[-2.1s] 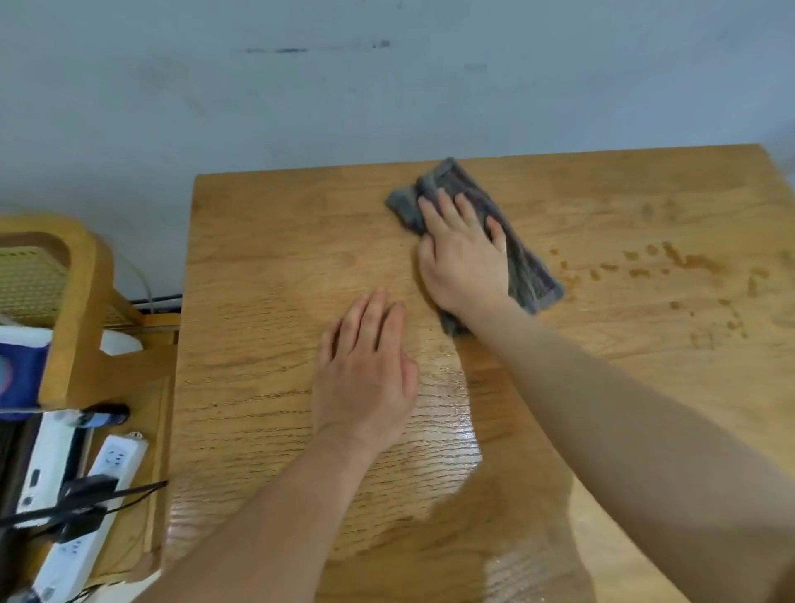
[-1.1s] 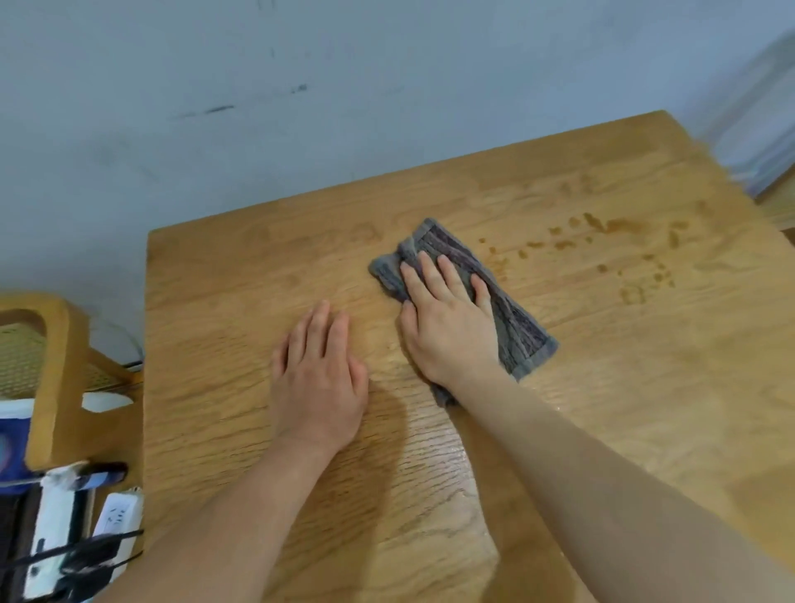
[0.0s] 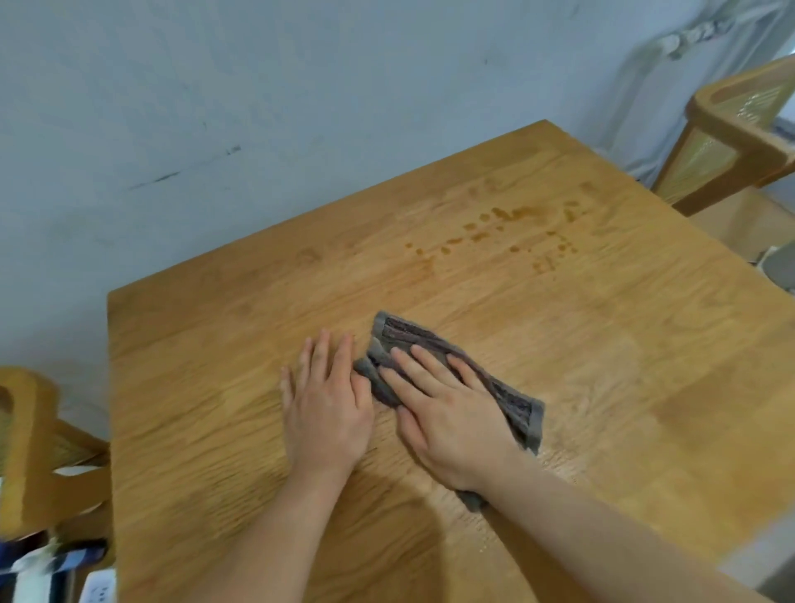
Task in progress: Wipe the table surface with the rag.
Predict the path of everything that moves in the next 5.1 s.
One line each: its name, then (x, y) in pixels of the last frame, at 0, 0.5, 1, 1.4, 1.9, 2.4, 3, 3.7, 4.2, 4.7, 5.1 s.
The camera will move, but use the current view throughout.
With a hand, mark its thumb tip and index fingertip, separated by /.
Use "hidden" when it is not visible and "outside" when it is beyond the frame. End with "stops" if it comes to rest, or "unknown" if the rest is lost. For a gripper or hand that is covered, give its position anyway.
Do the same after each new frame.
gray striped rag: (453, 392) (518, 353) (441, 332) (462, 305) (450, 273) (438, 264) (436, 252) (518, 317) (556, 314) (564, 294) (529, 369)
left hand: (355, 369)/(344, 330) (358, 364)/(345, 328) (357, 370)/(345, 335) (371, 341)/(355, 317) (378, 283)/(359, 260) (373, 283)/(358, 267) (369, 286)/(355, 267) (372, 289)/(358, 264) (373, 292)/(359, 269) (370, 296)/(364, 270) (415, 284)/(396, 258)
right hand: (404, 408)/(393, 370) (464, 358)/(457, 320) (387, 333)/(386, 299) (404, 301)/(403, 271) (397, 273)/(393, 246) (391, 278)/(379, 257) (389, 265)/(376, 242) (459, 311)/(468, 279) (493, 305)/(501, 276) (499, 282)/(507, 253) (484, 401)/(459, 370)

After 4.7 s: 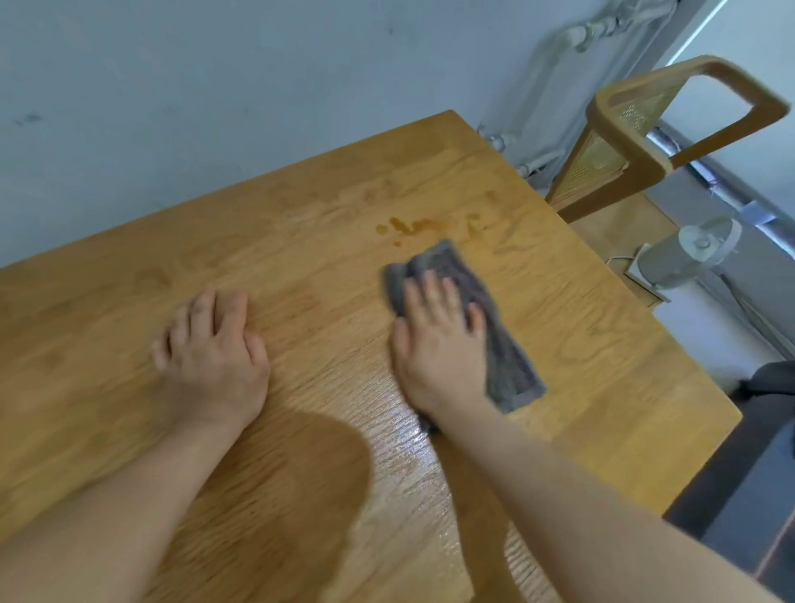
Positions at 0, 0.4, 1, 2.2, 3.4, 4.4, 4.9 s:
gray striped rag: (465, 332) (426, 422) (524, 373) (649, 345) (507, 254) (436, 339) (390, 303)
left hand: (241, 337)/(235, 301) (299, 322)/(277, 286) (313, 320)/(291, 288) (412, 347)/(393, 307) (357, 322)/(336, 288) (298, 311)/(311, 298) (289, 292)/(271, 258)
right hand: (397, 318)/(408, 280) (376, 467)/(350, 427) (477, 378)/(464, 339) (601, 320)/(604, 288) (456, 240)/(460, 212) (383, 363)/(366, 323) (332, 327)/(318, 297)

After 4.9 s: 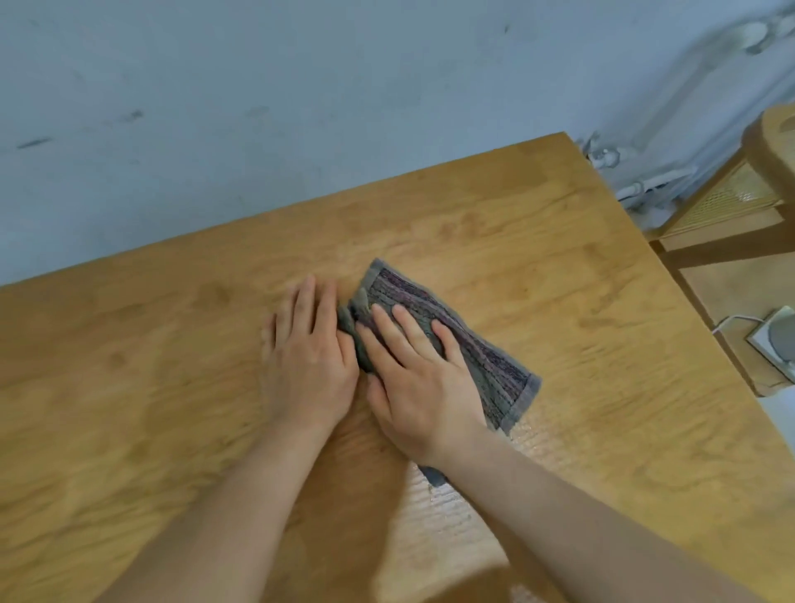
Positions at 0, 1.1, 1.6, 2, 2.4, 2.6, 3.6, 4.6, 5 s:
gray striped rag: (441, 358) (457, 339) (476, 294) (459, 221) (481, 198) (477, 200) (551, 162) (426, 211) (548, 182)
left hand: (336, 328)/(325, 285) (334, 324)/(322, 282) (378, 284)/(360, 246) (382, 278)/(362, 242) (385, 279)/(365, 244) (431, 269)/(406, 228) (429, 275)/(403, 243) (427, 281)/(393, 251) (424, 279)/(395, 250)
right hand: (373, 376)/(366, 334) (400, 355)/(393, 310) (420, 292)/(415, 253) (407, 211)/(409, 177) (430, 193)/(433, 163) (421, 176)/(423, 150) (508, 142)/(513, 125) (374, 174)/(366, 185) (535, 122)/(533, 154)

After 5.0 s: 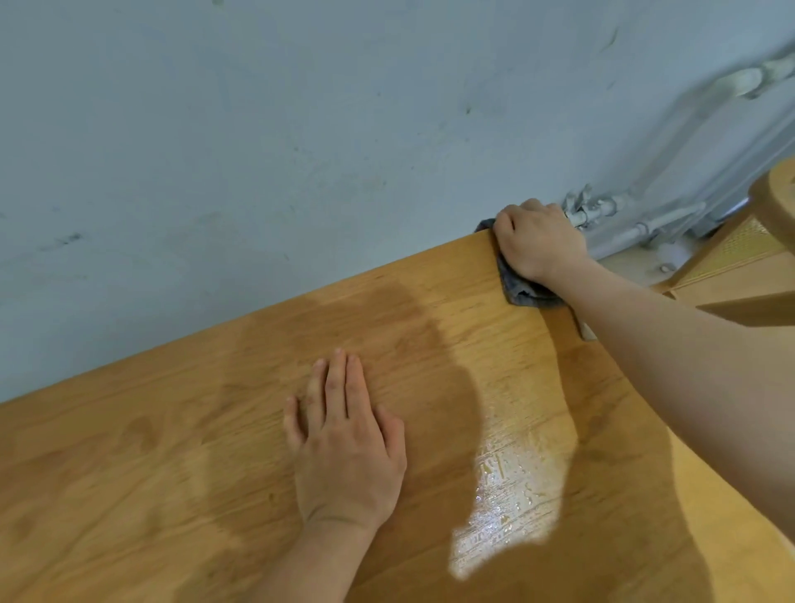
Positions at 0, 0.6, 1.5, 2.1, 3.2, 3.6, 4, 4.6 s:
gray striped rag: (524, 271) (653, 450) (689, 496) outside outside outside outside outside
left hand: (378, 409)/(349, 367) (384, 415)/(372, 369) (572, 504)/(552, 431) (573, 517)/(563, 447) outside/(725, 588) outside/(716, 580) outside outside
right hand: (503, 210)/(506, 239) (650, 372)/(654, 377) (687, 400)/(680, 428) outside outside outside outside outside

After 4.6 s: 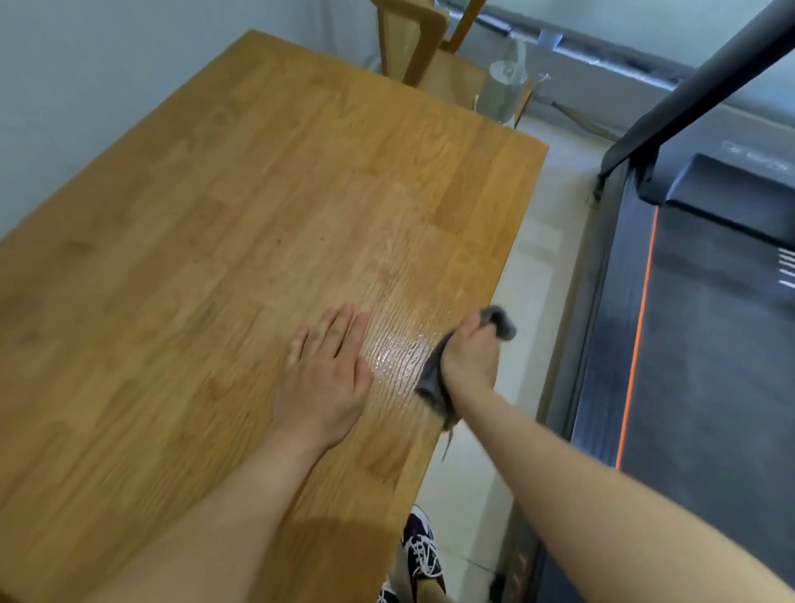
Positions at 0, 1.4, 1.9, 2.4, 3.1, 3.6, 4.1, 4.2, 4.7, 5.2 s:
gray striped rag: (450, 364) (254, 516) outside outside outside outside outside outside outside outside
left hand: (362, 358)/(359, 317) (222, 509)/(216, 466) outside outside outside outside outside outside outside outside
right hand: (481, 313)/(470, 330) (247, 514)/(207, 491) (221, 462)/(204, 420) (102, 502)/(80, 476) (94, 519)/(79, 485) outside outside outside outside outside

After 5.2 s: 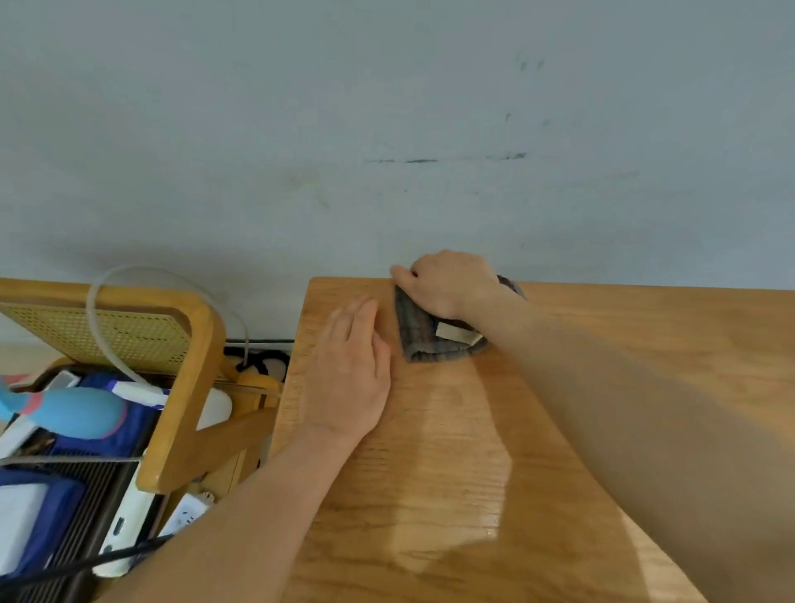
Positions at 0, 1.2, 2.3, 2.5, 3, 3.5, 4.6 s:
gray striped rag: (447, 321) (541, 325) outside outside outside outside outside
left hand: (375, 330)/(374, 304) (538, 378)/(482, 331) outside outside outside outside outside
right hand: (396, 263)/(427, 290) (482, 281)/(488, 292) outside outside outside outside outside

